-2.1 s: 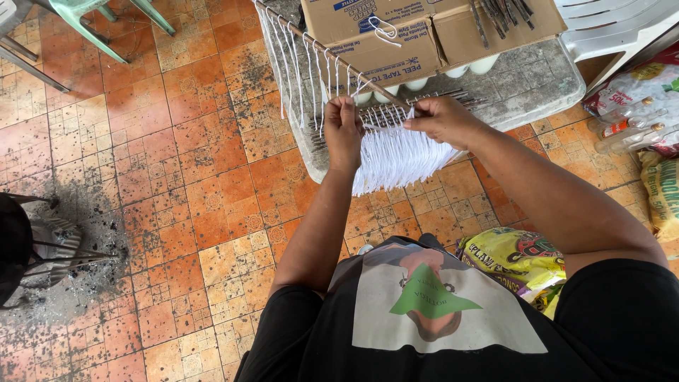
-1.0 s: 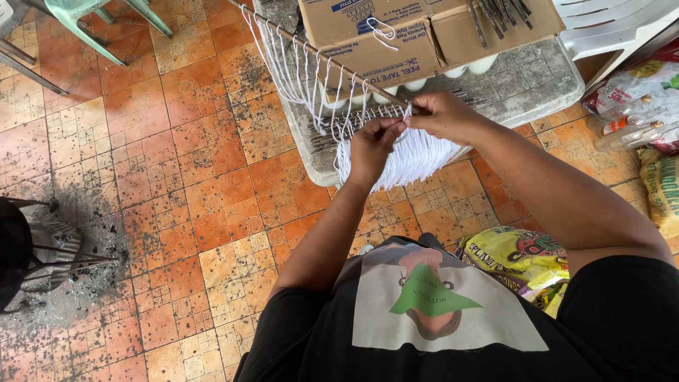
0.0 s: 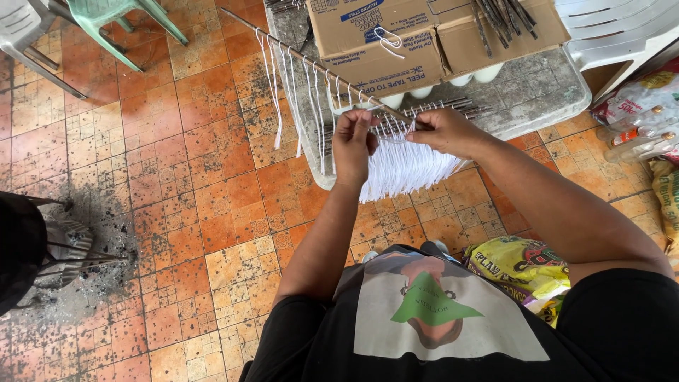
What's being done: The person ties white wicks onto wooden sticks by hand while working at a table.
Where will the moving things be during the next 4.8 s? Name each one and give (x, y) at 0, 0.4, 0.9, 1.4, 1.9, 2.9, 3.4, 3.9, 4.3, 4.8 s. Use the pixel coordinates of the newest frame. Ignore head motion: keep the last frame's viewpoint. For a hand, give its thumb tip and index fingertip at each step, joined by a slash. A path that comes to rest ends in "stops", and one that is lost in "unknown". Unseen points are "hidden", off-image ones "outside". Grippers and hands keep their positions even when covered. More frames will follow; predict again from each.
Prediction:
wooden stick with white wicks: (316, 66) (340, 54) (359, 55) (361, 66) (357, 55) (340, 68) (343, 63) (348, 67) (342, 61) (323, 56)
left hand: (367, 114)/(372, 117) (377, 169)/(382, 167) (424, 132)/(420, 134) (418, 105)/(420, 107) (385, 200)/(383, 201) (417, 99)/(421, 101) (421, 102)/(423, 103) (423, 102)/(422, 104) (420, 102)/(419, 103) (406, 151)/(410, 148)
right hand: (409, 139)/(417, 140) (430, 123)/(439, 124) (456, 109)/(456, 109) (462, 103)/(466, 108) (451, 84)/(449, 90) (443, 104)/(443, 101) (443, 79)/(447, 98) (454, 79)/(437, 75) (454, 78)/(436, 76) (450, 77)/(422, 74)

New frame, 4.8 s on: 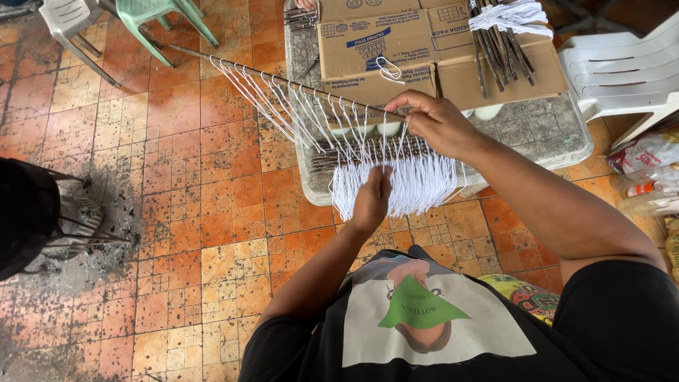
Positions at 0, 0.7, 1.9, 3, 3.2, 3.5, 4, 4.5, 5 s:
wooden stick with white wicks: (297, 85) (304, 85) (304, 103) (370, 114) (369, 132) (372, 160) (386, 175) (389, 184) (396, 188)
left hand: (384, 178)/(389, 176) (354, 197)/(357, 186) (358, 153)/(362, 142) (290, 198)/(287, 197) (257, 149)/(258, 141) (246, 130)/(246, 111) (273, 158)/(278, 157) (279, 179)/(283, 181) (285, 185)/(290, 186)
right hand: (416, 117)/(391, 111) (412, 127)/(390, 116) (409, 147)/(390, 133) (475, 175)/(457, 159) (479, 182)/(461, 168) (487, 190)/(469, 182) (497, 184)/(478, 181) (496, 181)/(477, 179) (511, 186)/(485, 166)

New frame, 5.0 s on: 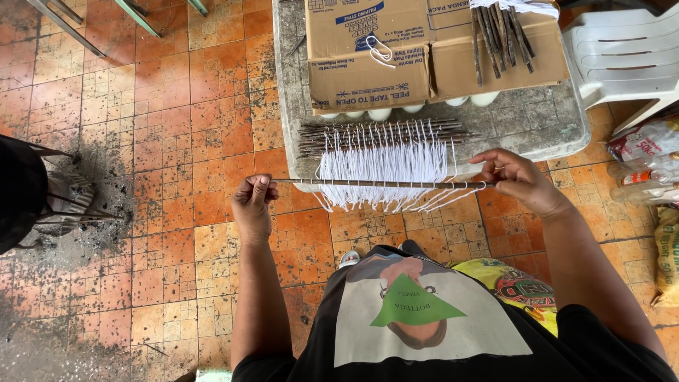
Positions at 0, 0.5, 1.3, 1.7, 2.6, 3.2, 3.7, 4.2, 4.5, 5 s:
wooden stick with white wicks: (378, 184) (390, 176) (398, 191) (391, 192) (409, 196) (399, 157) (391, 135) (387, 137) stops
left hand: (264, 178)/(270, 179) (274, 177)/(276, 177) (282, 177)/(283, 181) (282, 185)/(283, 181) (312, 213)/(313, 203) (308, 173)/(308, 163) (308, 150)/(308, 139) stops
right hand: (496, 185)/(472, 164) (501, 177)/(508, 156) (496, 203)/(514, 207) (487, 205)/(502, 200) (494, 192)/(506, 180) (478, 152)/(491, 143) (461, 128)/(471, 120) (456, 129)/(468, 122) (453, 125)/(465, 119) (447, 120)/(463, 115)

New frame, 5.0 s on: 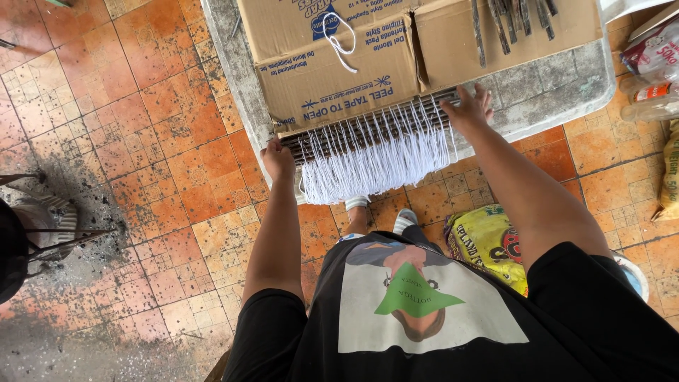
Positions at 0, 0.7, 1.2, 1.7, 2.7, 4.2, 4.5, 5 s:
left hand: (284, 151)/(281, 138) (283, 184)/(279, 174) (291, 187)/(285, 182) (288, 183)/(285, 187) (286, 181)/(282, 189) (297, 195)/(288, 191) (295, 194)/(288, 191) (287, 192)/(287, 191)
right hand: (437, 98)/(456, 85) (454, 148)/(475, 123) (456, 172)/(473, 133) (453, 183)/(475, 135) (449, 184)/(473, 134) (462, 42)/(469, 20) (469, 38)/(472, 14) (664, 0)/outside

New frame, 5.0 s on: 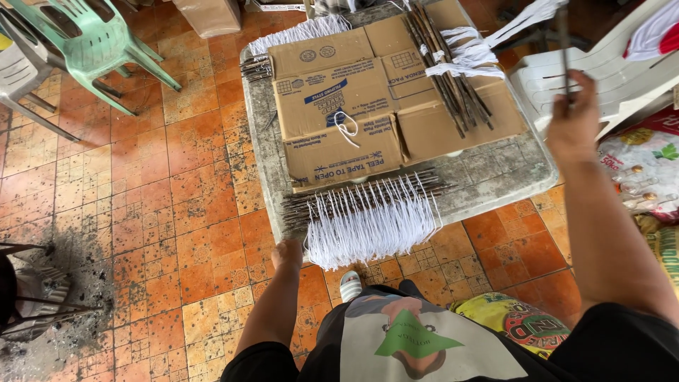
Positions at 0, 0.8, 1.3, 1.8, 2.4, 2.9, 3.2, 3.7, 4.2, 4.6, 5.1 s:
wooden stick with white wicks: (563, 32) (604, 125) (387, 204) (300, 274) (298, 285) (286, 243) (281, 243) (261, 256) (234, 272) (233, 201) (252, 194)
left hand: (292, 256)/(292, 256) (295, 249)/(293, 257) (294, 251)/(286, 247) (251, 265)/(272, 236) (267, 274)/(304, 261) (260, 249)/(299, 251) (307, 273)/(315, 268) (295, 284)/(310, 282) (355, 281)/(364, 288) (340, 271)/(343, 266) (333, 271)/(327, 266)
right hand: (558, 99)/(565, 78) (666, 245)/(668, 224) (464, 283)/(471, 261) (399, 297)/(392, 290) (397, 303)/(387, 292) (394, 262)/(393, 257) (392, 271)/(389, 258) (384, 260)/(385, 263) (351, 273)/(348, 273) (346, 256)/(345, 257) (336, 260)/(340, 259)

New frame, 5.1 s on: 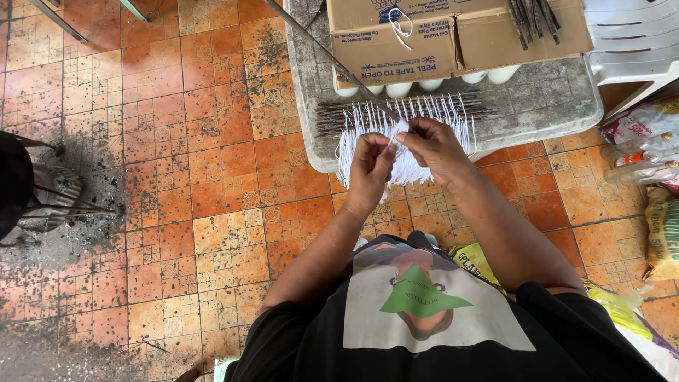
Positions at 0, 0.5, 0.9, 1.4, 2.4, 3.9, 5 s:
wooden stick with white wicks: (324, 51) (323, 50) (295, 67) (327, 104) (341, 109) (316, 45) (353, 109)
left hand: (393, 148)/(387, 143) (388, 145)/(386, 145) (365, 127)/(368, 130) (337, 120)/(334, 118) (256, 77)/(262, 84) (415, 138)/(411, 126) (279, 109)/(284, 107)
right hand: (398, 136)/(400, 138) (395, 140)/(400, 143) (402, 144)/(406, 147) (415, 155)/(423, 163) (422, 164)/(424, 167) (411, 133)/(418, 144) (437, 162)/(438, 164)

